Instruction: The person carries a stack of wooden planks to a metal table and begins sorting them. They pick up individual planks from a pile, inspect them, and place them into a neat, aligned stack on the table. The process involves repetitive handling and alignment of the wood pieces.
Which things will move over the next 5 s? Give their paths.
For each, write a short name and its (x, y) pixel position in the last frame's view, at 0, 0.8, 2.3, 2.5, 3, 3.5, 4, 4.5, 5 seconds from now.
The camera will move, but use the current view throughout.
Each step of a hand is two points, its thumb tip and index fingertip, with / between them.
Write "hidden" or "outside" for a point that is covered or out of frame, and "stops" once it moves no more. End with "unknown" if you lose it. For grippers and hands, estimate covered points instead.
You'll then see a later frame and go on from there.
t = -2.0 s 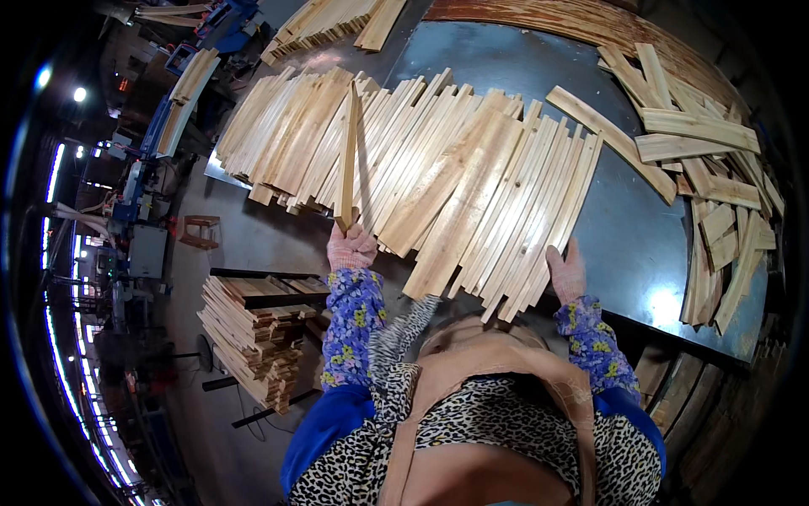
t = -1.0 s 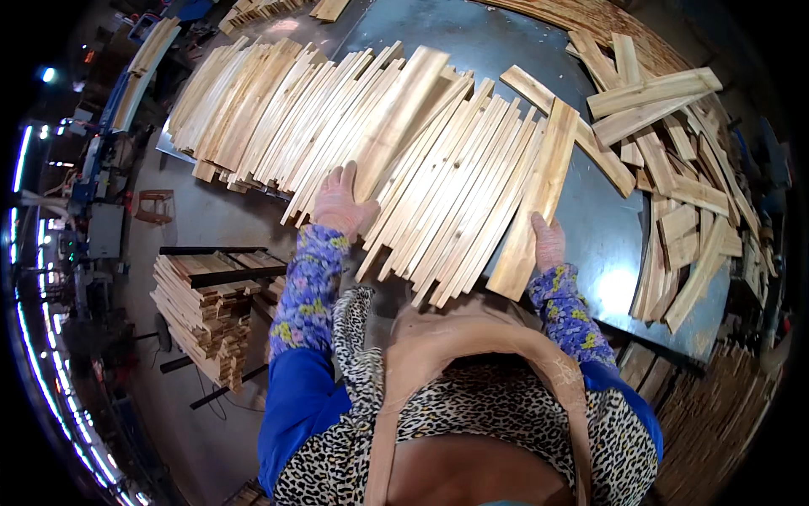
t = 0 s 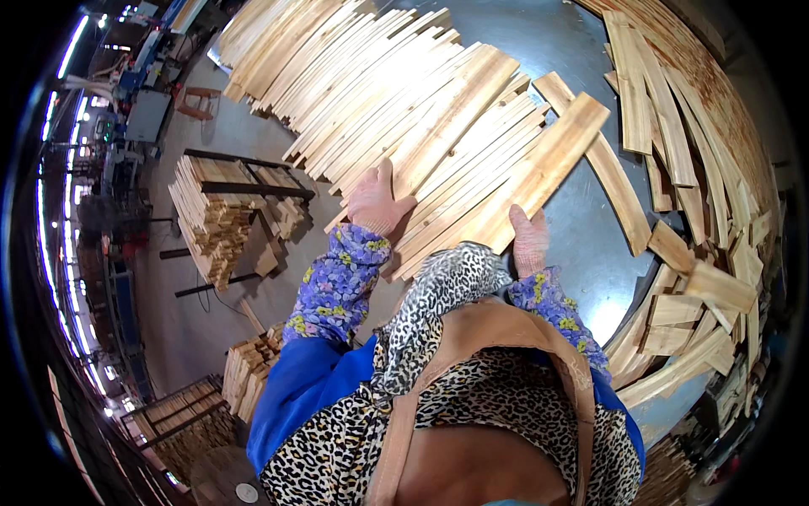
wide wooden plank: (541, 175) (574, 206) (660, 263) (660, 263) (660, 263) (660, 263) (660, 263) (580, 232) hidden
curved wooden plank: (445, 124) hidden (440, 141) stops
wide wooden plank: (465, 126) (498, 153) hidden hidden hidden hidden hidden hidden hidden
curved wooden plank: (603, 162) (603, 162) (588, 141) (595, 169) (700, 173) hidden hidden hidden hidden
pale wooden plank: hidden hidden (622, 86) (622, 86) (622, 87) (587, 125) (556, 193) (548, 186) hidden
knotty wooden plank: hidden (693, 281) (693, 281) (693, 281) (693, 281) (693, 281) (693, 281) (693, 281) (660, 276)
left hand: (419, 200)/(387, 160) (429, 233)/(415, 211) (507, 248)/(520, 231) (496, 233)/(509, 206) (500, 236)/(506, 203) (499, 239)/(507, 203) (506, 233)/(508, 191) (510, 236)/(508, 195) (589, 278)/(597, 235)
right hand: (511, 205)/(516, 197) (554, 225)/(560, 214) (598, 208)/(628, 189) (595, 220)/(604, 220) (597, 139)/(614, 127) (604, 207)/(609, 186) (511, 274)/(524, 260) (495, 251)/(506, 238) (560, 274)/(559, 265)

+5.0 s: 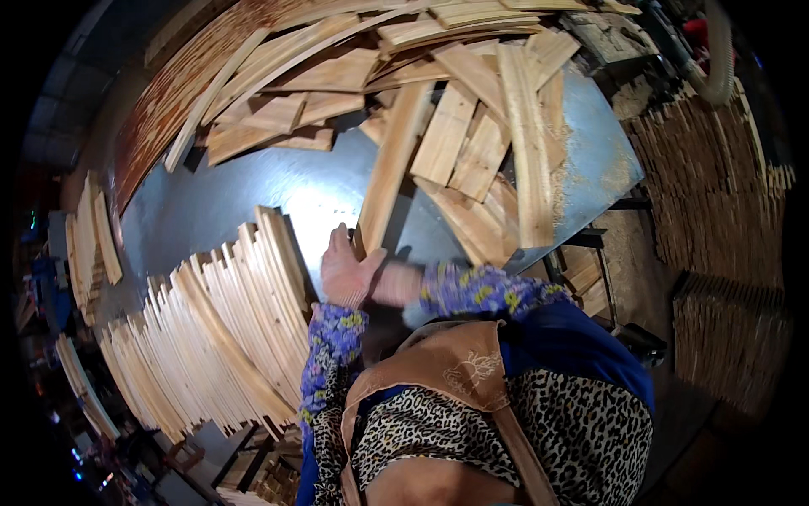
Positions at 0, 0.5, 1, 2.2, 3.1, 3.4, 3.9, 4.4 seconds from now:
knotty wooden plank: (394, 164) (299, 278) (292, 277) hidden hidden hidden hidden hidden
long pale wooden plank: (526, 145) (512, 108) (358, 207) (297, 253) (314, 263) hidden hidden hidden
short pale wooden plank: (444, 130) (444, 130) (444, 130) (444, 130) (284, 152) (221, 217) stops
wide wooden plank: (484, 152) (484, 152) (484, 152) (483, 142) (454, 149) (376, 243) (319, 266) (322, 269)
wide tan wooden plank: (458, 218) (458, 218) (458, 218) (458, 218) (458, 218) (458, 218) (423, 184) (436, 198)
pale wooden plank: hidden hidden hidden (413, 123) (413, 123) (413, 123) (413, 123) (437, 149)
left hand: (378, 253)/(340, 229) (316, 330)/(283, 316) (364, 290)/(348, 298) (321, 299)/(290, 281) (351, 310)/(321, 300) (387, 263)/(377, 280) (348, 301)/(316, 284) (365, 312)/(334, 294)
right hand: (365, 284)/(361, 277) (511, 167)/(534, 135) (495, 144)/(501, 109) (479, 134)/(483, 139) (446, 122)/(445, 125) (413, 258)/(411, 238) (447, 233)/(461, 187) (441, 201)/(452, 190)

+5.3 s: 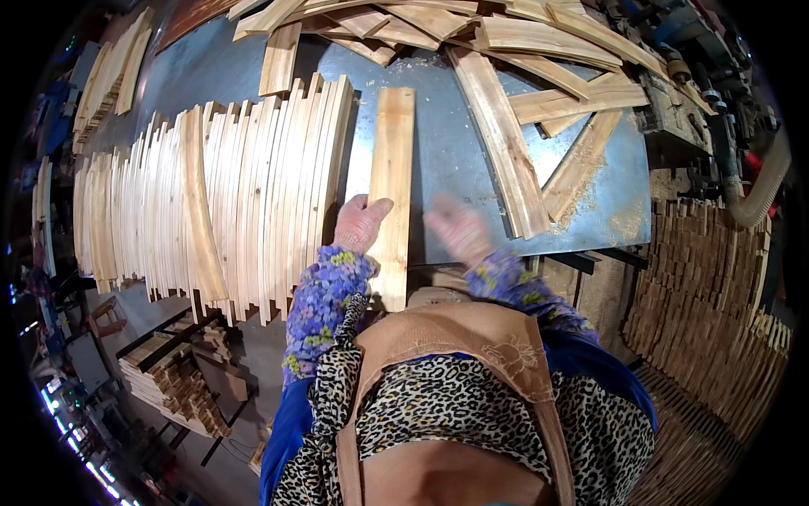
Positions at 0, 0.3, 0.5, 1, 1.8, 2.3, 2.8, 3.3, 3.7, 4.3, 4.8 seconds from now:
wide tan wooden plank: (393, 190) (362, 186) (343, 164) (341, 166) hidden hidden hidden hidden hidden hidden hidden
pale wooden plank: (497, 133) (495, 122) (492, 116) (401, 140) (339, 154) hidden hidden hidden hidden hidden hidden
long wooden plank: hidden hidden hidden (494, 143) (383, 159) (389, 159) (392, 167) (355, 180) (379, 113) (370, 153) (363, 148)
short wooden plank: hidden hidden hidden hidden (437, 14) (439, 22) outside outside hidden hidden hidden
wide curved wooden plank: hidden hidden hidden (332, 40) (332, 40) (332, 40) (276, 73) (422, 179) (419, 126) (411, 73) (406, 130)
left hand: (391, 199)/(384, 202) (352, 210)/(332, 205) (336, 215)/(313, 197) (419, 224)/(381, 183) (372, 254)/(354, 215) (376, 256)/(362, 222) (377, 254)/(365, 224) (363, 276)/(337, 248) (374, 196)/(359, 175) (368, 244)/(352, 213) (384, 230)/(356, 199)
right hand: (427, 214)/(436, 198) (494, 169)/(514, 137) (497, 165)/(518, 137) (412, 186)/(421, 170) (412, 125)/(420, 118) (425, 46)/(445, 44) (384, 81)/(366, 45) (498, 292)/(486, 241) (445, 204)/(444, 175) (422, 125)/(440, 98) (421, 206)/(418, 195)

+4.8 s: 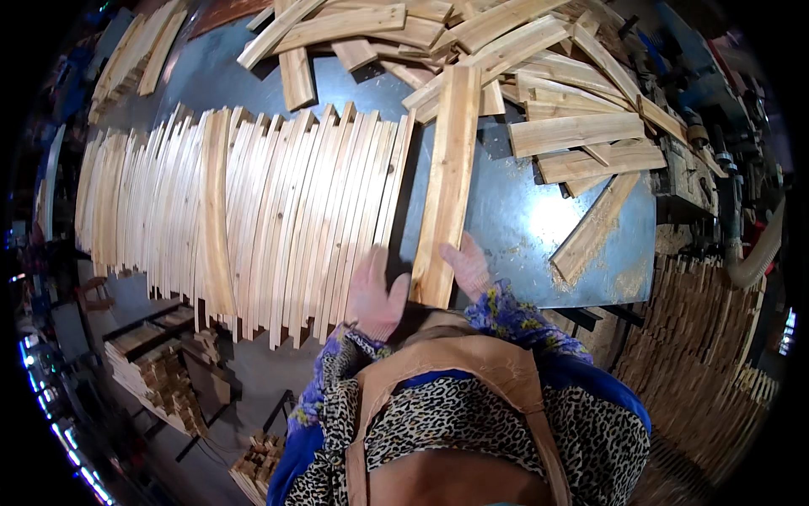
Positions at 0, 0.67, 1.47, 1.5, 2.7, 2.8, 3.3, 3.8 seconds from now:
curved wooden plank: (216, 213) (209, 194) (209, 213) stops
wide curved wooden plank: (446, 183) (395, 217) (395, 217) (395, 217) hidden hidden hidden hidden
wide tan wooden plank: (496, 59) (466, 63) (503, 90) (503, 90) (469, 56) (471, 56) (576, 70) (500, 156)
pale wooden plank: (576, 132) (576, 132) (576, 132) (576, 132) (477, 156) (465, 165) (501, 222) (447, 218)
left hand: (406, 274)/(383, 240) (229, 243)/(201, 243) (394, 277)/(378, 242) (392, 277)/(376, 242) (423, 259)/(406, 244) (419, 271)/(398, 257) (446, 293)/(435, 286) (439, 275)/(397, 238)
right hand: (441, 251)/(439, 238) (442, 98)/(449, 105) (490, 194)/(485, 195) (507, 177)/(499, 181) (453, 56)/(462, 65) (463, 52)/(471, 52) (552, 98)/(559, 86) (499, 170)/(492, 160)

